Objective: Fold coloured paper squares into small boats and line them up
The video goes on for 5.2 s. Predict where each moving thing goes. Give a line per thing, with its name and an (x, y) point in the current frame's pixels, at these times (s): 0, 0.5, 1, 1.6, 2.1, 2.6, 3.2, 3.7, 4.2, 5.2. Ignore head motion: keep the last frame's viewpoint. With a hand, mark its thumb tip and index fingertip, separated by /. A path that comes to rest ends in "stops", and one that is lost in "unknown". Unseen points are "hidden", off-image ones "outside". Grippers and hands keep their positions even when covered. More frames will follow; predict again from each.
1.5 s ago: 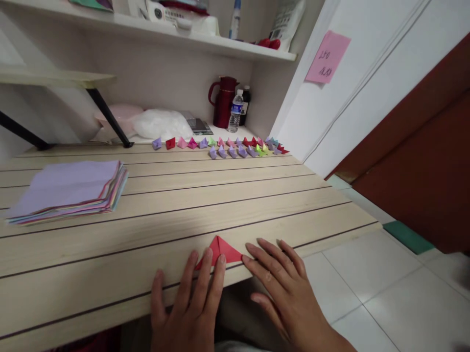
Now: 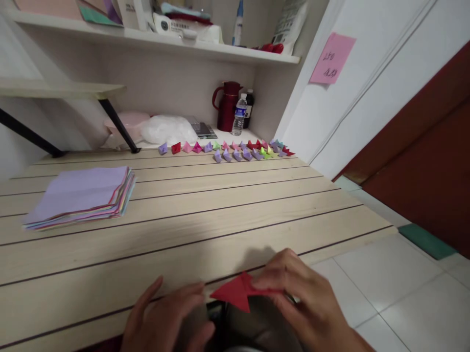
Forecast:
red folded origami paper: (238, 291) (221, 188) (216, 182) (209, 171) (210, 169) (215, 188) (217, 193) (220, 193) (217, 185) (219, 175)
right hand: (266, 282)/(254, 283) (223, 185)/(222, 183) (220, 173)/(224, 175) (209, 171)/(211, 170) (211, 171)/(212, 175) (215, 182)/(214, 186) (216, 187)/(215, 191) (216, 188)/(215, 194) (222, 164)/(218, 170) (214, 168)/(224, 176)

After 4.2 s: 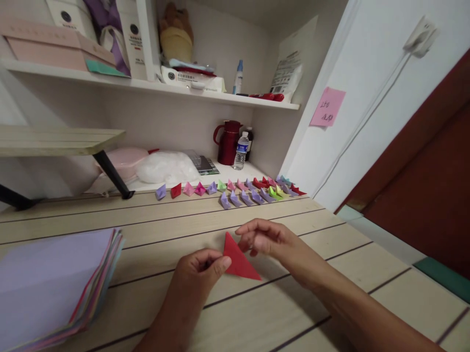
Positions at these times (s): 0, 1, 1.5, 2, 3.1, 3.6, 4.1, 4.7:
red folded origami paper: (237, 260) (243, 251) (237, 261) (242, 271) (241, 258) (244, 272) outside outside
left hand: (231, 256)/(230, 266) (221, 247)/(223, 245) (225, 254)/(225, 271) (231, 258)/(232, 281) (231, 254)/(232, 262) (232, 263)/(230, 280) outside outside
right hand: (249, 240)/(239, 240) (237, 244)/(247, 248) (250, 231)/(240, 250) (249, 235)/(238, 235) (243, 259)/(241, 213) (240, 273)/(245, 261) outside outside

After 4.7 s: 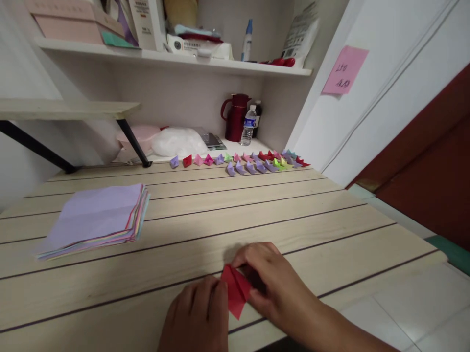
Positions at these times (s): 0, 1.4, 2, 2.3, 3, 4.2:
red folded origami paper: (235, 288) (238, 300) (237, 298) (234, 298) (234, 296) (236, 302)
left hand: (211, 302)/(220, 283) (217, 344)/(237, 311) (222, 350)/(245, 312) unknown
right hand: (253, 288)/(235, 274) (258, 306)/(239, 296) (272, 328)/(248, 317) outside/(228, 301) outside/(238, 304) outside/(239, 323)

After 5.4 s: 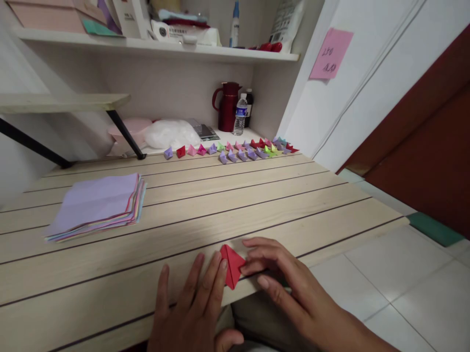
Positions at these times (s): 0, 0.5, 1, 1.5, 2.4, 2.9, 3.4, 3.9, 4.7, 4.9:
red folded origami paper: (232, 265) (229, 265) (236, 291) (235, 287) stops
left hand: (235, 315)/(227, 269) (237, 321)/(232, 272) (217, 314)/(228, 287) (220, 304)/(227, 287) (221, 292)/(224, 286) (218, 296)/(225, 290) (213, 290)/(219, 286) (220, 287)/(220, 287) (220, 274)/(216, 279) (218, 274)/(217, 278)
right hand: (263, 283)/(242, 263) (241, 292)/(226, 251) (252, 308)/(240, 289) (246, 300)/(237, 283) (245, 277)/(245, 278) (245, 280)/(243, 279) (243, 281)/(244, 280) (246, 275)/(243, 278) (237, 264)/(246, 270) (236, 273)/(239, 265)

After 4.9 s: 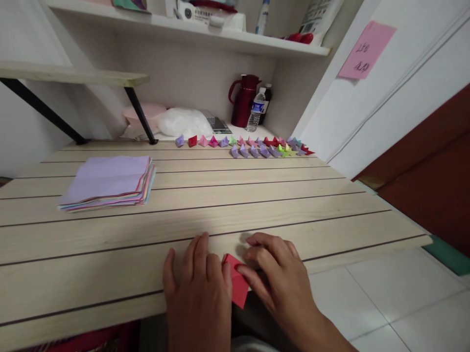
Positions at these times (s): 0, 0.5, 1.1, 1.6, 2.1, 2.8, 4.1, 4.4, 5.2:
red folded origami paper: (236, 280) (236, 279) (239, 285) (241, 282) (240, 279) (236, 278) (268, 274) (260, 268) (244, 270)
left hand: (222, 264)/(220, 268) (215, 278)/(226, 275) (210, 288)/(234, 275) (222, 271)/(228, 270) (222, 270)/(226, 270) (223, 266)/(218, 256) unknown
right hand: (241, 266)/(244, 258) (244, 273)/(244, 272) (241, 273)/(230, 249) (244, 272)/(237, 260) (250, 265)/(252, 268) (245, 263)/(243, 268) (271, 281)/(255, 271) (272, 277)/(249, 269) (264, 283)/(249, 263)

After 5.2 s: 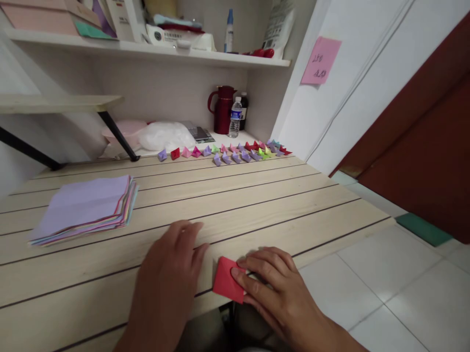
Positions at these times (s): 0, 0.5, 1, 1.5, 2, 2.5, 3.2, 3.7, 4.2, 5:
red folded origami paper: (230, 279) (231, 280) (230, 278) (227, 273) (225, 274) (223, 273) (220, 271) (221, 275) (249, 215) (200, 181)
left hand: (201, 252)/(205, 236) (216, 303)/(227, 286) (216, 298)/(225, 289) (217, 286)/(217, 282) (215, 283)/(214, 288) (202, 295)/(218, 273) (200, 329)/(225, 285) unknown
right hand: (250, 289)/(233, 272) (251, 294)/(235, 277) (246, 293)/(238, 285) (235, 272)/(240, 277) (227, 268)/(241, 272) (225, 268)/(241, 266) (240, 312)/(220, 284) (244, 299)/(223, 280) (246, 215)/(253, 220) (205, 168)/(203, 187)

